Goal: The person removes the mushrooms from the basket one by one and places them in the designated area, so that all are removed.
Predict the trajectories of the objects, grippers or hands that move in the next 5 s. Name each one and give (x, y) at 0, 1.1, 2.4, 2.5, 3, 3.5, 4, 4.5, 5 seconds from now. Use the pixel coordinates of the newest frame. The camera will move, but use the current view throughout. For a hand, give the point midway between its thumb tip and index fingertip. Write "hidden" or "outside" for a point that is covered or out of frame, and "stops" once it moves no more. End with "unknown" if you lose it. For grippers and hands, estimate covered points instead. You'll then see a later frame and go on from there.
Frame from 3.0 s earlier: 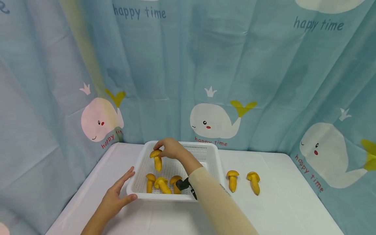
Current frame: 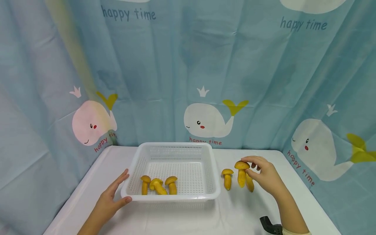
yellow mushroom: (241, 173) (265, 175) (265, 181) stops
right hand: (241, 166) (264, 169) (265, 176) (265, 176) (264, 176) (268, 168) (266, 157) (238, 154) (205, 158)

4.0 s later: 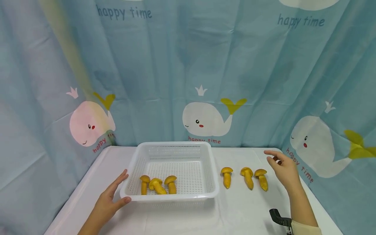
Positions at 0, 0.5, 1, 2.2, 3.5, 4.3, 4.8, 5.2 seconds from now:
yellow mushroom: (172, 185) (172, 185) (172, 185) (172, 185) (172, 184) (172, 180) (176, 177) (195, 179)
right hand: (265, 155) (237, 153) (204, 157) (162, 174) (167, 182) (166, 174) (172, 171) (190, 173)

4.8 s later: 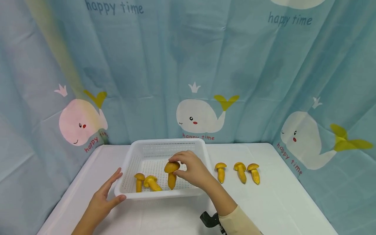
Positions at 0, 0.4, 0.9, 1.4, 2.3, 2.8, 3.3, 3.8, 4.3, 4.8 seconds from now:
yellow mushroom: (172, 174) (189, 176) (210, 182) (223, 189) (225, 195) stops
right hand: (167, 169) (185, 170) (207, 176) (220, 182) (221, 189) (221, 188) (221, 187) (220, 176) (206, 160) (186, 154)

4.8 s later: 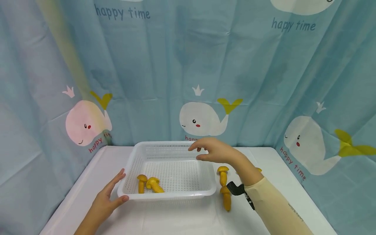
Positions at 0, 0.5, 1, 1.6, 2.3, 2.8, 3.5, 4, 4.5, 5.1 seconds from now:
yellow mushroom: (155, 185) (155, 185) (155, 185) (155, 185) (155, 185) (155, 186) (156, 168) (159, 162) (170, 161) (190, 166)
right hand: (189, 156) (172, 156) (155, 160) (144, 172) (148, 181) (148, 183) (150, 164) (153, 156) (165, 155) (188, 158)

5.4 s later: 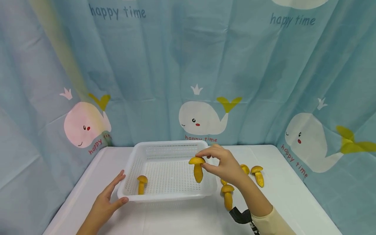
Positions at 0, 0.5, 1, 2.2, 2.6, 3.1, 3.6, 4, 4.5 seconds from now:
yellow mushroom: (197, 168) (216, 181) (234, 186) (247, 192) (248, 194) stops
right hand: (195, 162) (214, 174) (233, 179) (245, 185) (246, 186) (245, 186) (246, 188) (246, 187) (246, 185)

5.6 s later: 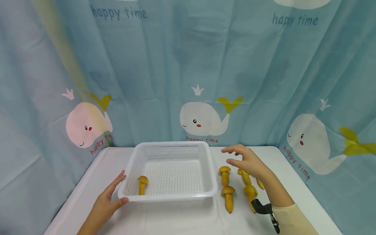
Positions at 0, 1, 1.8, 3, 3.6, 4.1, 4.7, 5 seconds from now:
yellow mushroom: (143, 185) (143, 185) (143, 185) (142, 185) (142, 184) (143, 177) (149, 169) (153, 169)
right hand: (221, 158) (179, 152) (151, 162) (138, 181) (136, 181) (137, 172) (145, 162) (151, 163)

